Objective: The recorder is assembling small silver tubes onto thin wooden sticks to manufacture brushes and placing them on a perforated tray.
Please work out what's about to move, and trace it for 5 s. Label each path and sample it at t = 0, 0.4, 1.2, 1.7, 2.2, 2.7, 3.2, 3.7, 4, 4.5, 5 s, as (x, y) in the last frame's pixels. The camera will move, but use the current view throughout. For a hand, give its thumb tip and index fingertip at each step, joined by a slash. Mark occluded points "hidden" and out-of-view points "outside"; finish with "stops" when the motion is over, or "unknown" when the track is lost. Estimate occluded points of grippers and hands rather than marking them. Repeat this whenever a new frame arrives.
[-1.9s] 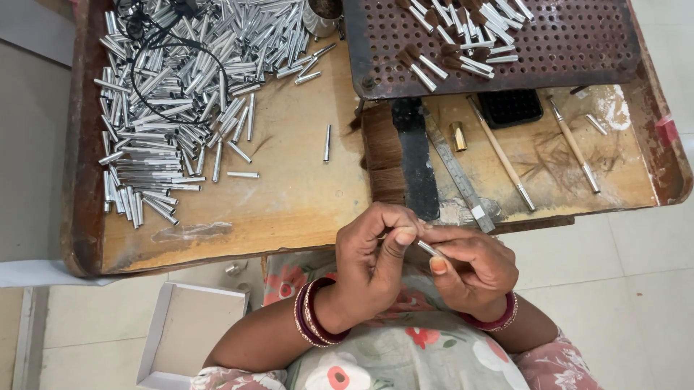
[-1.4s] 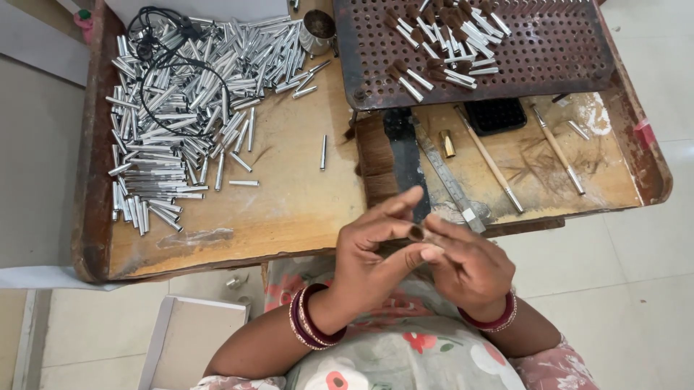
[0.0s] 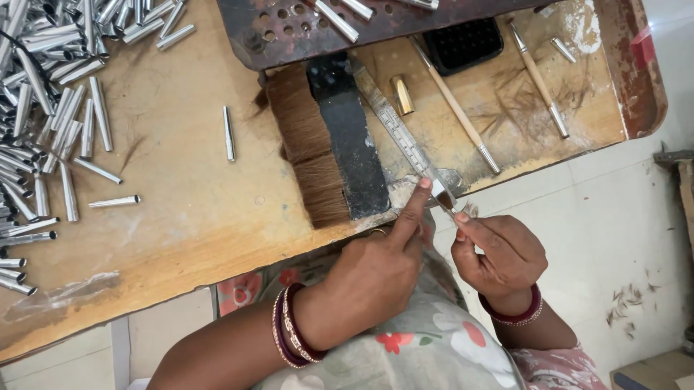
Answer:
silver tube with brown bristle tip: (452, 211) (473, 168) hidden hidden hidden hidden hidden hidden hidden hidden hidden
small brass cup: (402, 94) (402, 94) (402, 94) (402, 94) (402, 94) (402, 94) (412, 106) (458, 132) (438, 146) (444, 148) (456, 146)
tuft of brown bristles: hidden hidden hidden (326, 211) (360, 224) (375, 253) (506, 148) (496, 147) (461, 151) (465, 149) (467, 147)
left hand: (400, 265)/(413, 240) (411, 290)/(403, 282) (201, 298)/(189, 175) (311, 234)/(299, 206) (314, 238)/(306, 223) (372, 272)/(368, 273) (402, 170)/(430, 137) (448, 150)/(458, 133) (435, 159)/(431, 149) (440, 161)/(441, 149) (359, 240)/(331, 260)
right hand: (470, 222)/(464, 215) (487, 181)/(496, 171) (345, 228)/(346, 221) (334, 201)/(344, 198) (377, 227)/(387, 211) (370, 273)/(379, 231) (529, 150)/(519, 145) (522, 147)/(516, 136) (478, 147)/(470, 140) (462, 169)/(468, 142) (434, 162)/(451, 134)

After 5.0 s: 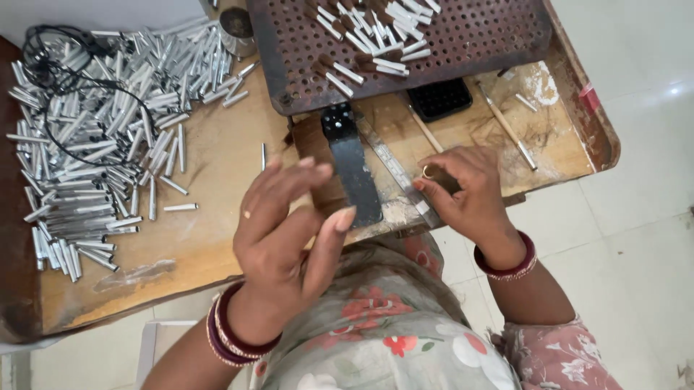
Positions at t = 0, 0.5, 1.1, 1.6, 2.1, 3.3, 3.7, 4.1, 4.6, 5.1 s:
small brass cup: (429, 173) (431, 172) (436, 162) (422, 175) (411, 182) stops
tuft of brown bristles: (437, 173) (448, 170) (448, 160) (433, 171) (424, 214) hidden hidden hidden (396, 232) (403, 243)
left hand: (346, 210)/(327, 219) (300, 209)/(290, 221) (290, 200)/(279, 195) (326, 216)/(311, 206) (410, 224)/(410, 204) (370, 242)/(374, 249) (314, 176)/(307, 173) (231, 100)/(224, 88) (382, 247)/(386, 237) (373, 248)/(373, 240)
right hand: (414, 185)/(424, 165) (419, 174)/(436, 162) (420, 170)/(440, 158) (425, 172)/(432, 167) (448, 212)/(440, 205) (385, 235)/(389, 224) (418, 218)/(422, 210) (434, 205)/(440, 202) (415, 228)/(417, 219) (417, 239)/(412, 233)

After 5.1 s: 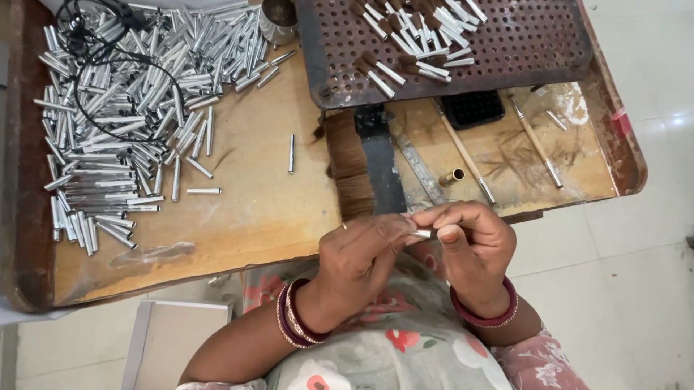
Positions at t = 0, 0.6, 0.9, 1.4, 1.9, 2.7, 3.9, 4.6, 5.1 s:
wooden stick with metal ends: (465, 153) (465, 153) (465, 153) (465, 153) (465, 153) (405, 223) (451, 153) stops
small silver tube: (421, 233) (417, 237) (414, 242) (407, 235) (407, 226) (332, 188) (411, 246) (402, 241) (430, 248)
left hand: (404, 233)/(406, 224) (402, 238)/(404, 229) (397, 244)/(398, 233) (398, 239)/(393, 228) (405, 237)/(401, 210) (330, 195)/(334, 187) (389, 242)/(394, 232) (401, 249)/(401, 227) (428, 256)/(431, 262)
right hand: (449, 228)/(442, 223) (440, 237)/(439, 230) (417, 246)/(429, 227) (446, 279)/(466, 205) (427, 245)/(428, 223) (431, 234)/(441, 225) (413, 255)/(417, 236) (405, 259)/(415, 248) (431, 268)/(451, 258)

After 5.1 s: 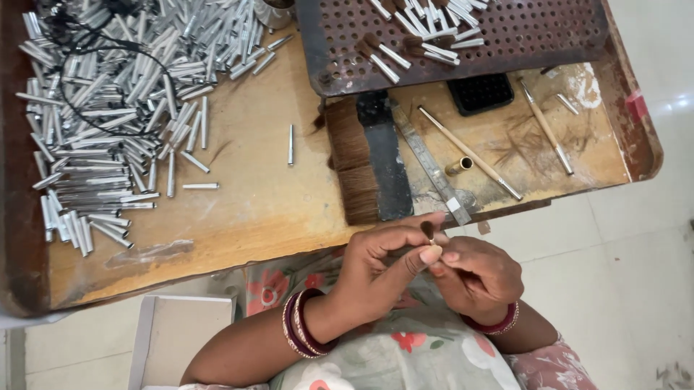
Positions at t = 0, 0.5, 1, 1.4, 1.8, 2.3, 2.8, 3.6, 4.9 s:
tuft of brown bristles: (427, 229) (455, 211) (453, 119) hidden hidden hidden hidden hidden hidden
small silver tube: (434, 244) (466, 226) (478, 132) hidden hidden hidden hidden hidden hidden
tuft of brown bristles: hidden hidden hidden hidden hidden (349, 203) (395, 195) (472, 211) (474, 160)
left hand: (432, 254)/(436, 258) (435, 274)/(433, 241) (414, 262)/(398, 268) (301, 230)/(296, 175) (273, 234)/(258, 177) (337, 217)/(334, 192) (341, 217)/(336, 202) (404, 234)/(401, 241) (316, 195)/(310, 202)
right hand: (435, 263)/(455, 254) (476, 235)/(474, 227) (486, 139)/(495, 121) (422, 180)/(426, 165) (367, 225)/(370, 214) (356, 200)/(366, 196) (402, 200)/(413, 191) (490, 209)/(487, 198) (444, 166)/(465, 150)

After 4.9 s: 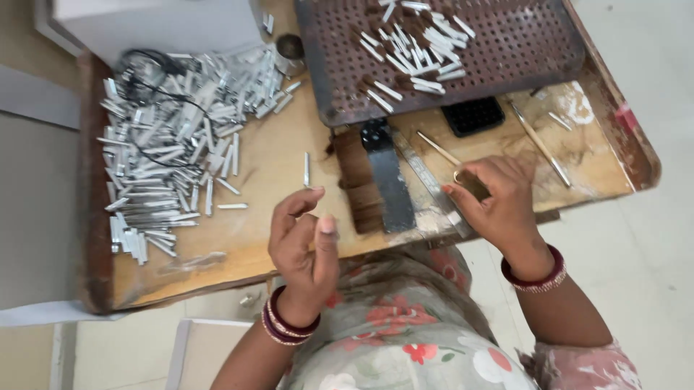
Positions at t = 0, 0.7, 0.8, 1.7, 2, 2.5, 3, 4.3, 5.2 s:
tuft of brown bristles: (473, 183) (478, 170) (482, 175) (474, 169) (467, 179) (465, 172) (456, 220) (460, 221) (433, 244)
small silver tube: (232, 206) (232, 206) (232, 206) (232, 206) (232, 206) (232, 206) (232, 206) (247, 213) (418, 245)
left hand: (330, 214)/(325, 220) (319, 210)/(303, 202) (319, 213)/(310, 215) (319, 196)/(302, 184) (319, 213)/(303, 202) (322, 210)/(306, 199) (434, 224)/(432, 200) (231, 220)/(227, 203) (400, 250)/(403, 235)
right hand: (446, 190)/(463, 175) (461, 180)/(479, 176) (459, 182)/(476, 177) (448, 176)/(467, 170) (439, 187)/(460, 174) (454, 170)/(464, 169) (484, 221)/(478, 215) (470, 221)/(479, 210) (453, 243)/(445, 237)

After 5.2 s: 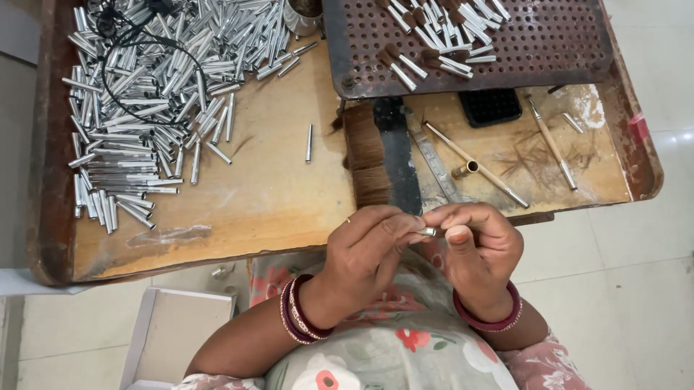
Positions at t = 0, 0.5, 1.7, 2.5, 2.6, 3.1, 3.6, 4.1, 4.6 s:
wooden stick with metal ends: (476, 165) (476, 165) (476, 165) (449, 221) (424, 231) (414, 219) (471, 150) stops
tuft of brown bristles: (439, 231) hidden hidden hidden hidden (330, 177) (407, 226) (404, 227) (401, 228)
small silver tube: (426, 231) (426, 234) (422, 241) (336, 187) (334, 188) (343, 192) (414, 234) (414, 250) (405, 241)
left hand: (405, 233)/(414, 218) (407, 237)/(414, 223) (412, 247)/(412, 232) (345, 189)/(348, 176) (343, 189)/(345, 176) (354, 195)/(354, 192) (419, 245)/(421, 232) (396, 235)/(400, 234) (410, 251)/(411, 245)
right hand: (462, 232)/(451, 225) (439, 235)/(448, 225) (428, 252)/(432, 229) (490, 231)/(496, 220) (458, 243)/(470, 233) (446, 230)/(457, 221) (425, 262)/(433, 230) (423, 261)/(430, 244) (408, 255)/(417, 246)

